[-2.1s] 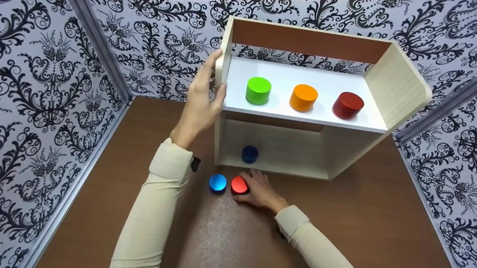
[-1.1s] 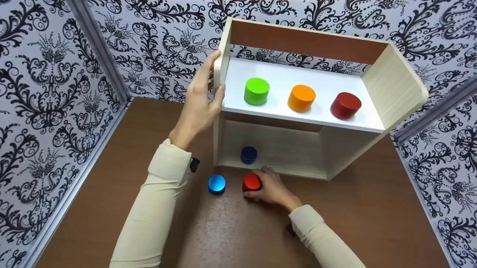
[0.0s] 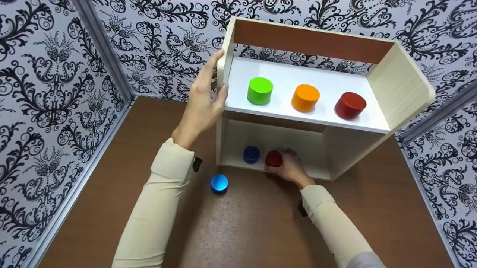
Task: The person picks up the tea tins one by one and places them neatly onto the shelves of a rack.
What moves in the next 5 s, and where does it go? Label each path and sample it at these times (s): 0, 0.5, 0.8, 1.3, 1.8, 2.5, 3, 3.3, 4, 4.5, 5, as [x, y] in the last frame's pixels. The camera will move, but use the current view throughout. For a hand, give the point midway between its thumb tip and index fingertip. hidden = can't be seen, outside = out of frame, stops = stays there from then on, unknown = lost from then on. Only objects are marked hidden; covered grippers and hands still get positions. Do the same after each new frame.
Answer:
right hand: [271, 163] [273, 162] [272, 161] [272, 160] [272, 160] [276, 164] [285, 166] [287, 169] [268, 179] [252, 184] [240, 190]

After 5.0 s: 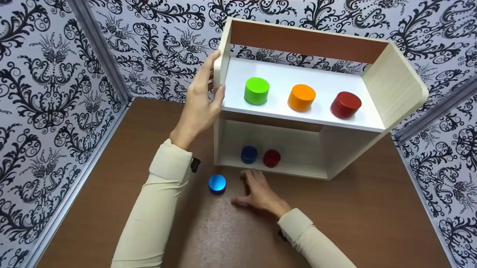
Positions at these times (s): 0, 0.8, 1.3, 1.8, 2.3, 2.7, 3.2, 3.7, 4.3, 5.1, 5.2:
metallic blue tea tin: [217, 184] [217, 184] [217, 184] [217, 184] [217, 183] [216, 184] [220, 186] [226, 189] [241, 188] [269, 183] [273, 182]
right hand: [238, 189] [226, 188] [220, 186] [217, 185] [214, 187] [214, 189] [217, 190] [223, 192] [237, 191] [266, 184] [270, 183]

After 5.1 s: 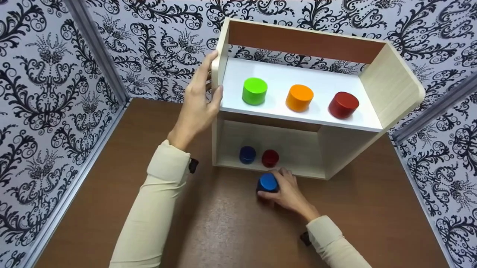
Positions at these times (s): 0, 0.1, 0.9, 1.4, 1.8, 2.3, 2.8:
metallic blue tea tin: [268, 183] [271, 183] [293, 170] [294, 161] stops
right hand: [265, 184] [269, 183] [289, 173] [294, 163] stops

